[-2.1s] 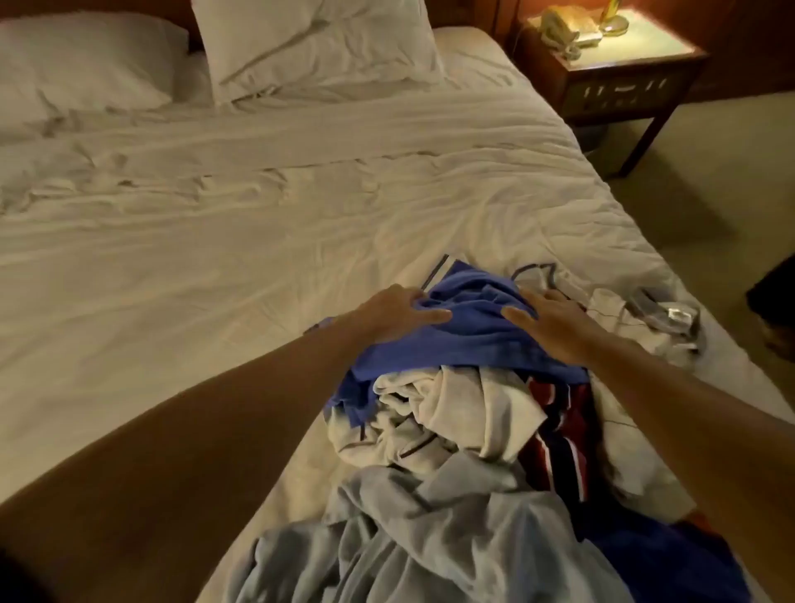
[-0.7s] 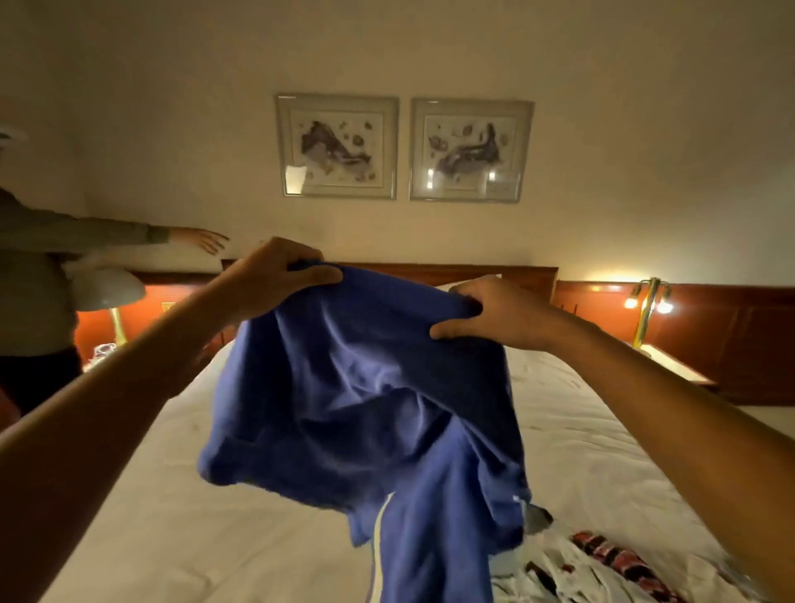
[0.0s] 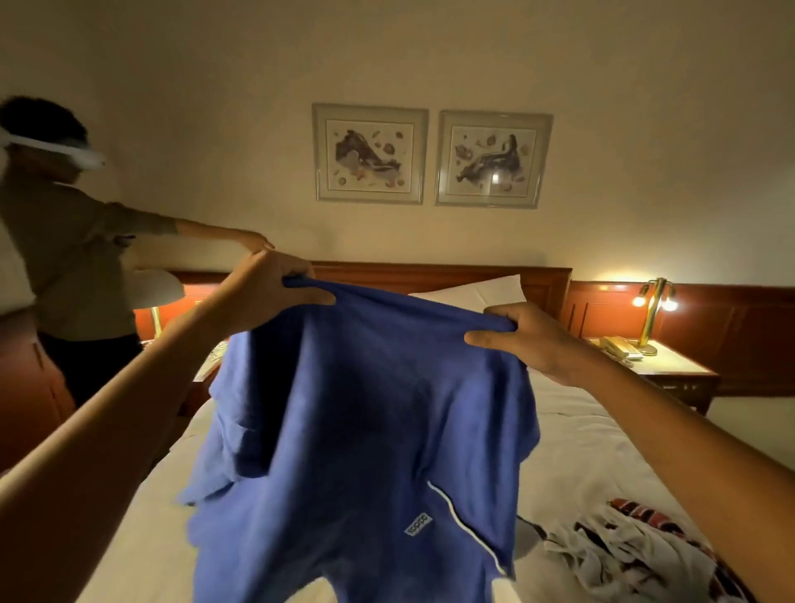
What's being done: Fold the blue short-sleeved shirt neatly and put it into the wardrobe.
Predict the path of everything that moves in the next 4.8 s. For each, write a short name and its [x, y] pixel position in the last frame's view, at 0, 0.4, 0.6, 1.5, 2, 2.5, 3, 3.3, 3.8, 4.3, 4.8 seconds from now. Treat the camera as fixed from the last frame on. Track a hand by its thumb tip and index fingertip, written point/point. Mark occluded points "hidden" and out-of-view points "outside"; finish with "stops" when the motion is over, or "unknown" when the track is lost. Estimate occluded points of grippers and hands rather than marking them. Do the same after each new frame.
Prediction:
blue short-sleeved shirt: [366, 429] [465, 417] [535, 403] [429, 403] [452, 448] outside outside outside outside outside outside
left hand: [335, 298]/[299, 300] [401, 292]/[357, 299] [457, 285]/[417, 295] [342, 273]/[323, 283] [350, 418]/[325, 430] outside outside outside outside outside outside
right hand: [464, 341]/[483, 348] [539, 310]/[550, 328] [622, 294]/[608, 311] [518, 299]/[554, 301] [526, 441]/[563, 436] outside outside outside outside outside outside

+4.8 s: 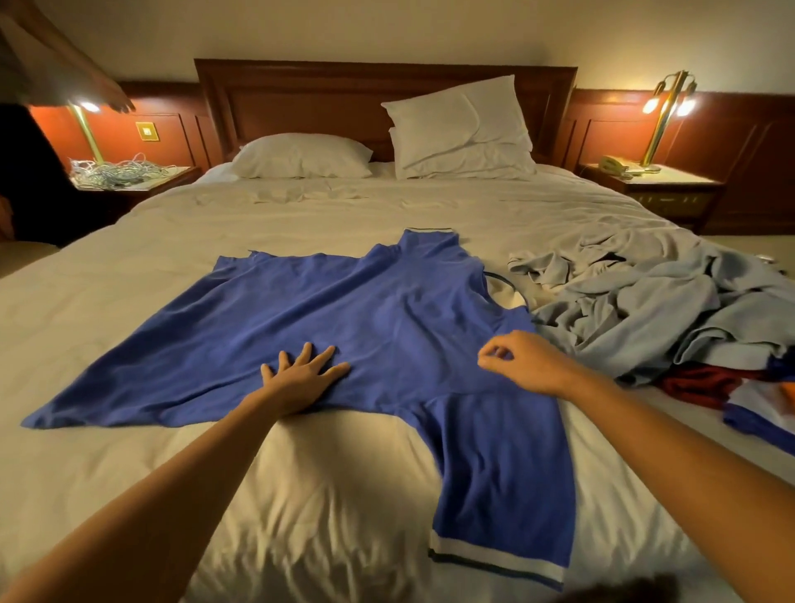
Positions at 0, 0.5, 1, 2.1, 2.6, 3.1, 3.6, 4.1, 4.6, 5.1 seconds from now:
blue short-sleeved shirt: [348, 326] [377, 340] [386, 333] [363, 326] [337, 329] [331, 330] [331, 329] [327, 332] [324, 339] [330, 336]
left hand: [340, 380]/[336, 352] [362, 313]/[353, 294] [364, 303]/[354, 285] [334, 383]/[344, 356] [253, 412]/[266, 381] [226, 411]/[228, 381] [179, 385]/[164, 370] [118, 397]/[145, 367] [212, 379]/[213, 364] [275, 322]/[261, 300]
right hand: [478, 362]/[481, 363] [521, 276]/[522, 281] [527, 274]/[525, 269] [458, 403]/[472, 367] [422, 435]/[439, 436] [482, 414]/[508, 389] [517, 421]/[534, 399] [503, 427]/[516, 405] [441, 393]/[447, 373] [398, 321]/[410, 296]

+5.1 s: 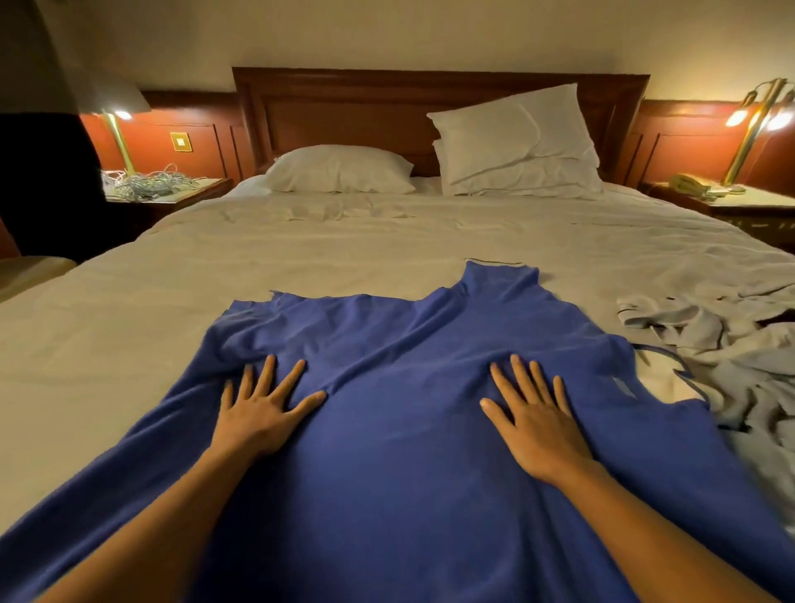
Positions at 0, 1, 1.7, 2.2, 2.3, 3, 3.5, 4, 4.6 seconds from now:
blue short-sleeved shirt: [391, 416] [382, 367] [385, 367] [397, 374] [395, 375] [377, 373] [366, 414] [396, 429] [434, 454]
left hand: [318, 394]/[298, 356] [316, 300]/[293, 307] [348, 302]/[341, 285] [349, 303]/[344, 285] [349, 303]/[343, 285] [324, 333]/[321, 311] [266, 379]/[255, 346] [282, 538]/[289, 468] outside/[256, 582]
right hand: [490, 402]/[500, 360] [466, 284]/[475, 269] [458, 287]/[470, 277] [475, 268]/[485, 265] [475, 260]/[485, 259] [421, 333]/[427, 308] [420, 389]/[434, 355] [511, 571]/[509, 496] outside

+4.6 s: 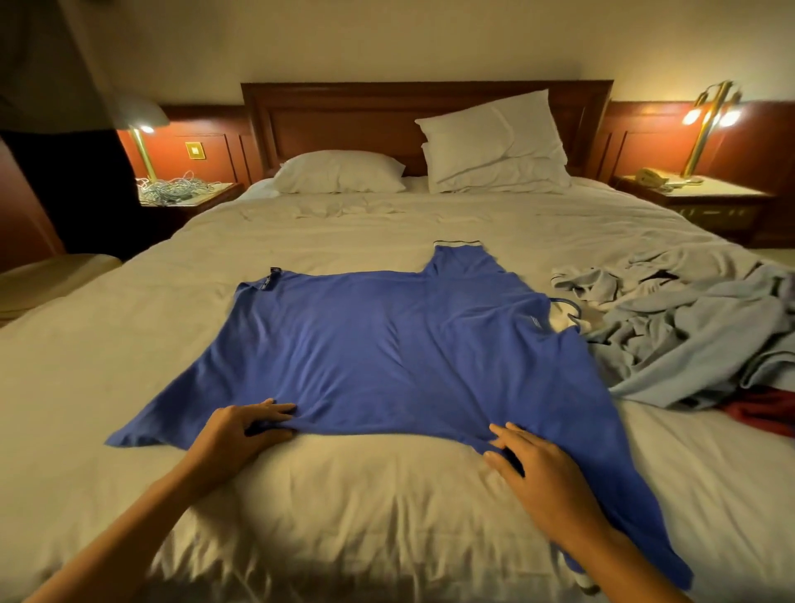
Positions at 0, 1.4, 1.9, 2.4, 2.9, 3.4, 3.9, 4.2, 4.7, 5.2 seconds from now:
blue short-sleeved shirt: [397, 348] [391, 321] [390, 318] [389, 322] [379, 356] [372, 358] [378, 355] [384, 353] [393, 356] [398, 357]
left hand: [288, 442]/[296, 417] [258, 346]/[248, 323] [245, 328]/[229, 311] [247, 347]/[231, 331] [214, 373]/[196, 349] [224, 363]/[220, 369] [314, 353]/[312, 347] [370, 364]/[362, 345] stops
right hand: [486, 455]/[489, 435] [531, 343]/[539, 336] [521, 317]/[535, 338] [512, 359]/[535, 341] [517, 365]/[538, 327] [476, 347]/[494, 353] [492, 380]/[503, 341] [537, 387]/[551, 378] [529, 319]/[538, 326] [550, 395]/[563, 369]

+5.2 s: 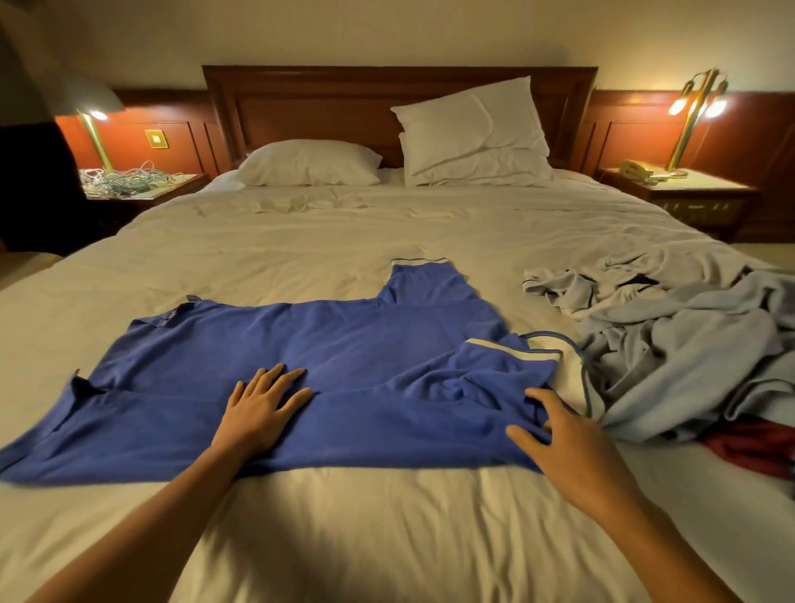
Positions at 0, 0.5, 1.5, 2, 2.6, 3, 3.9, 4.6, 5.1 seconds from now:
blue short-sleeved shirt: [335, 382] [336, 384] [335, 381] [339, 379] [338, 378] [326, 370] [319, 380] [319, 381] [309, 381]
left hand: [303, 393]/[301, 368] [307, 392]/[301, 371] [306, 393]/[301, 373] [463, 339]/[435, 324] [438, 305]/[430, 291] [382, 361]/[380, 369] [433, 397]/[422, 368] [398, 412]/[387, 378] [135, 409]/[118, 412]
right hand: [508, 429]/[525, 395] [513, 365]/[523, 340] [473, 343]/[479, 314] [512, 395]/[534, 376] [512, 316]/[521, 298] [549, 359]/[542, 370] [489, 389]/[498, 357] [493, 416]/[508, 376] [427, 377]/[435, 387]

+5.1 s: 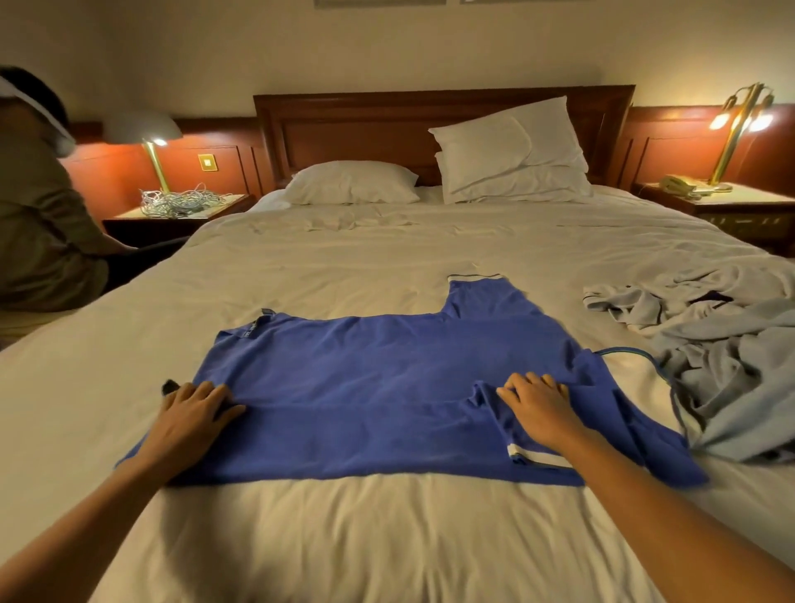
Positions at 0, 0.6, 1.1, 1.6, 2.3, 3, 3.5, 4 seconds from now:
blue short-sleeved shirt: [391, 392] [388, 390] [398, 388] [398, 393] [396, 393] [392, 402] [382, 412] [389, 393]
left hand: [235, 414]/[220, 416] [245, 400]/[214, 379] [240, 400]/[224, 377] [221, 405]/[209, 387] [213, 406]/[208, 385] [264, 393]/[246, 374] [340, 356]/[329, 325] [317, 322]/[308, 327]
right hand: [504, 390]/[512, 400] [516, 396]/[522, 371] [570, 410]/[602, 387] [573, 412]/[597, 387] [600, 399]/[598, 392] [526, 381]/[528, 359] [428, 351]/[437, 321] [454, 310]/[476, 312]

